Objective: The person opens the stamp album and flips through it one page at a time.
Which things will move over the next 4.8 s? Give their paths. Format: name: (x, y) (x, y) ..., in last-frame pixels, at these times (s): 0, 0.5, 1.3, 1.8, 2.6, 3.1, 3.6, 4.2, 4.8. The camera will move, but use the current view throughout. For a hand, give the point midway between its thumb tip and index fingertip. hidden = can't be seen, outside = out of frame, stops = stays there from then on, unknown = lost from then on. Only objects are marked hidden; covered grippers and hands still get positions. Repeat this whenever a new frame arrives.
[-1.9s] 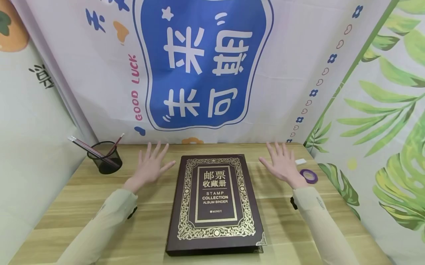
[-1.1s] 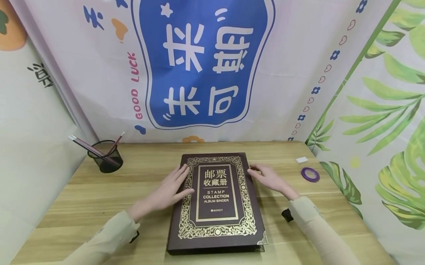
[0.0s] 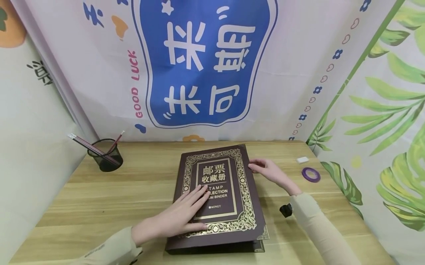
maroon stamp album: (216, 195) (211, 192) (206, 196) (204, 197) (198, 202) (189, 200) (184, 201) (185, 198) (195, 196)
left hand: (204, 208) (195, 203) (206, 160) (214, 146) (169, 137) (149, 135) (142, 136) (134, 137) (121, 149)
right hand: (242, 163) (233, 146) (216, 135) (212, 134) (236, 178) (237, 188) (238, 188) (243, 185) (256, 182)

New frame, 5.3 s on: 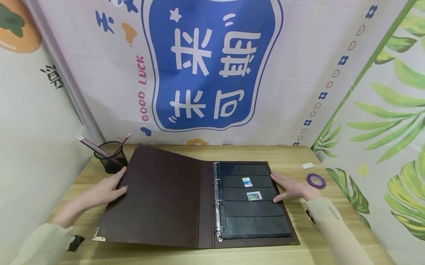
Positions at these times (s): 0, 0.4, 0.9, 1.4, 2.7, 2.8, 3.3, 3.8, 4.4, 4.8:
left hand: (123, 177) (129, 189) (156, 186) (163, 192) unknown
right hand: (265, 186) (267, 186) (263, 180) (256, 171) (255, 172) (256, 172) (256, 173) (255, 174) (258, 171) (265, 174)

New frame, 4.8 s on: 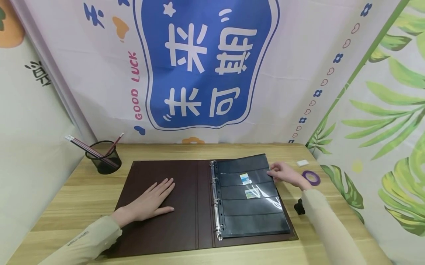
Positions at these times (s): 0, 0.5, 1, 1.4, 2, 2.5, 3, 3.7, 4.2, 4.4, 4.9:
black page with blue stamps: (250, 194) (252, 191) (250, 183) (245, 181) (238, 180) (230, 181) (223, 184) (208, 178) (208, 178) (209, 179) (205, 179)
right hand: (261, 173) (265, 170) (257, 153) (247, 145) (234, 142) (229, 150) (218, 161) (220, 167) (250, 172) stops

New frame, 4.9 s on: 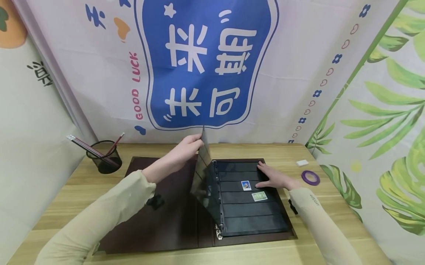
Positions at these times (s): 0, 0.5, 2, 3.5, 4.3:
black page with blue stamps: (205, 178) (188, 186) (180, 201) stops
black page with blue and green stamps: (248, 197) (248, 197) (248, 197) (251, 194) (251, 187)
left hand: (198, 139) (165, 151) (167, 188) (167, 190) unknown
right hand: (250, 174) (251, 174) (250, 173) (258, 166) (259, 155)

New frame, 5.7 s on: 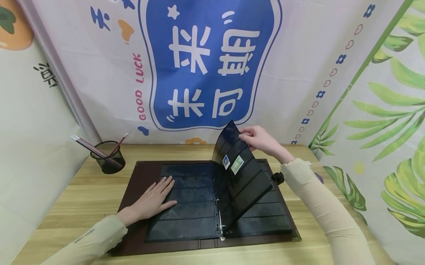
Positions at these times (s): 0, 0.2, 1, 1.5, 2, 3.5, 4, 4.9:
black page with blue and green stamps: (240, 177) (240, 178) (230, 180) (222, 183) (204, 183) (184, 201) stops
black page with two white-bordered stamps: (265, 215) (265, 215) (265, 215) (265, 215) (265, 215) (265, 215) (265, 215) (253, 198)
right hand: (233, 134) (234, 135) (228, 141) (218, 155) (212, 169) (253, 174) stops

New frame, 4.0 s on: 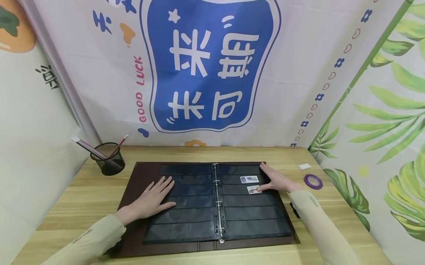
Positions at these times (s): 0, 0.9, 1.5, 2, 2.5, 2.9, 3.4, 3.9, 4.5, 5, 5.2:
black page with two white-bordered stamps: (252, 200) (252, 199) (252, 197) (253, 194) (251, 185) (247, 182) (242, 180) (236, 179) (228, 182) (216, 183) (205, 184)
right hand: (253, 176) (253, 176) (262, 169) (261, 158) (257, 147) (249, 139) (242, 137) (238, 143) (231, 160) (214, 164) (215, 164)

